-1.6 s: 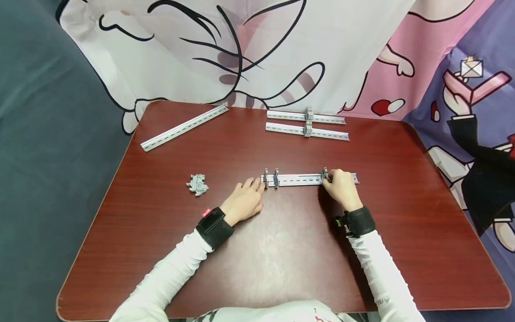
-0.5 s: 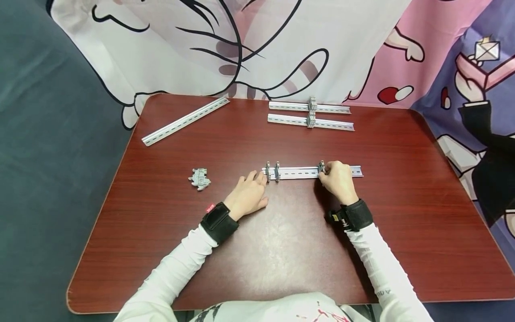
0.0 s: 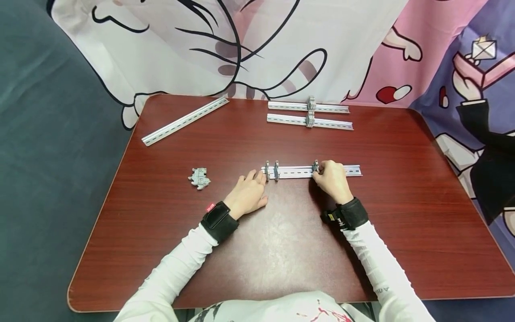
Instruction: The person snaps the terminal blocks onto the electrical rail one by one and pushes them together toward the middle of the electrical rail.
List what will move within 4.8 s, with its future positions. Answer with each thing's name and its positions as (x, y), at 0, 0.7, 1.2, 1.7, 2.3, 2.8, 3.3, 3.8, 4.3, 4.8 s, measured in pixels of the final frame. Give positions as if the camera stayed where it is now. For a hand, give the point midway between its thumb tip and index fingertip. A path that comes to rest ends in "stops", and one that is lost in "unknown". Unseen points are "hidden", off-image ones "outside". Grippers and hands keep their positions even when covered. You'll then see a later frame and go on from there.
gray terminal block: (277, 171) (277, 171) (277, 171) (278, 170) (302, 170) (311, 169) stops
gray terminal block: (267, 171) (267, 171) (267, 171) (267, 171) (267, 171) (267, 171) (267, 171) (267, 171) (272, 170) (285, 170)
right hand: (312, 175) (307, 176) (280, 176) (276, 176) (300, 176) (309, 176) (311, 176) (267, 175) (267, 177) (282, 178)

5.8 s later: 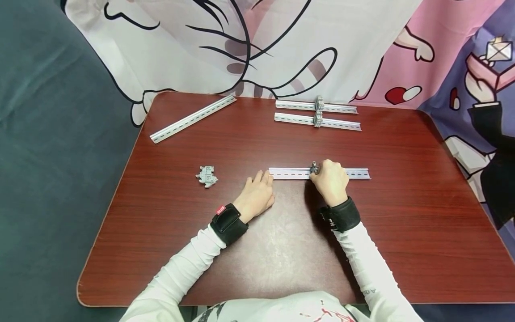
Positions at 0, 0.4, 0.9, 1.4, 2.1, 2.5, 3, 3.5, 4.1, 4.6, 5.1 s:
slotted metal rail: (319, 174) (319, 174) (319, 174) (320, 163) (318, 141) stops
slotted metal rail: (193, 118) (193, 118) (193, 118) (193, 118) (193, 118) (193, 118) (193, 118) (193, 125) (201, 133) (218, 142) (235, 149)
gray terminal block: (323, 168) (323, 167) (324, 166) (323, 155) (321, 134) (319, 129) (322, 137) stops
gray terminal block: (320, 168) (320, 167) (321, 166) (321, 155) (318, 134) (317, 130) (319, 138) stops
gray terminal block: (314, 168) (317, 168) (319, 167) (319, 156) (316, 134) (314, 130) (317, 137) stops
left hand: (266, 186) (267, 186) (266, 186) (262, 200) (259, 201) (249, 189) (221, 132) (215, 129) (215, 143) (229, 154) (246, 163)
right hand: (312, 177) (316, 177) (318, 173) (317, 162) (315, 139) (314, 133) (312, 140) (339, 148) (339, 163) (324, 167) (317, 170)

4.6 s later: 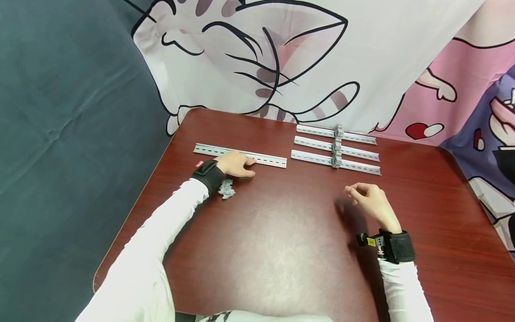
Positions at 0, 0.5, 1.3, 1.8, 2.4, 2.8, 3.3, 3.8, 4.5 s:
slotted metal rail: (241, 156) (256, 163) (298, 181) (314, 186) (322, 189) stops
gray terminal block: (227, 188) (227, 188) (227, 188) (227, 188) (227, 188) (227, 188) (224, 184) (224, 185) (275, 182)
left hand: (249, 168) (264, 178) (307, 200) (328, 210) (322, 206) (230, 180) (222, 184) (220, 181) (272, 176)
right hand: (340, 190) (332, 192) (320, 193) (342, 195) (351, 190) (351, 192) (348, 187) (348, 189) (283, 188)

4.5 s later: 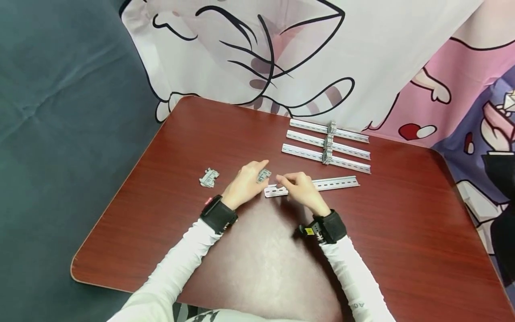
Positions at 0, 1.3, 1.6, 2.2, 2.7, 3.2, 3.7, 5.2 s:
gray terminal block: (263, 175) (267, 188) (266, 188) (266, 187) (266, 188) (266, 190) stops
gray terminal block: (210, 176) (210, 176) (210, 176) (210, 176) (212, 175) (217, 175) (251, 173) (285, 187)
left hand: (261, 169) (259, 207) (259, 209) (252, 196) (203, 168) (209, 168) (245, 167) (259, 193)
right hand: (271, 182) (267, 188) (268, 187) (265, 189) (264, 189) (266, 191) (264, 175) (284, 186)

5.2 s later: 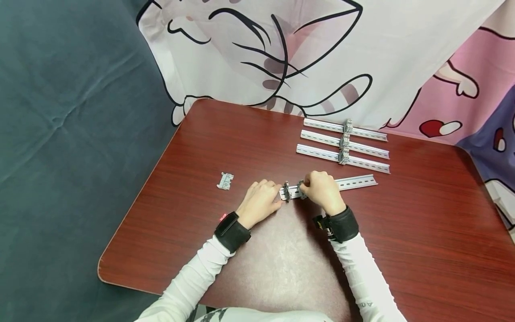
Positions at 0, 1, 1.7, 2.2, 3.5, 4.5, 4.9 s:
gray terminal block: (225, 181) (225, 181) (227, 180) (236, 181) (273, 184) (334, 174) (345, 181)
left hand: (275, 196) (272, 208) (218, 181) (225, 182) (269, 184) (279, 186) (276, 194)
right hand: (301, 188) (296, 186) (299, 189) (298, 190) (292, 178) (328, 170) (342, 179)

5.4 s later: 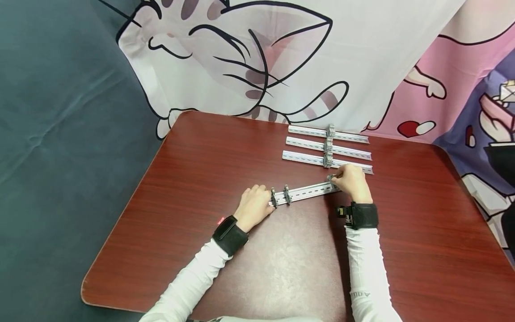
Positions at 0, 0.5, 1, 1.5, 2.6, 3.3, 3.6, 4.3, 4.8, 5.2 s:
gray terminal block: (286, 195) (286, 195) (286, 195) (286, 195) (286, 195) (286, 195) (287, 193) (298, 191) (308, 189) (311, 188)
gray terminal block: (332, 182) (333, 184) (334, 182) (334, 185) (316, 187) hidden hidden hidden hidden (315, 183)
right hand: (328, 180) (331, 181) (330, 181) (328, 181) (313, 189) (286, 193) (284, 198) (295, 193) (306, 191) (310, 190)

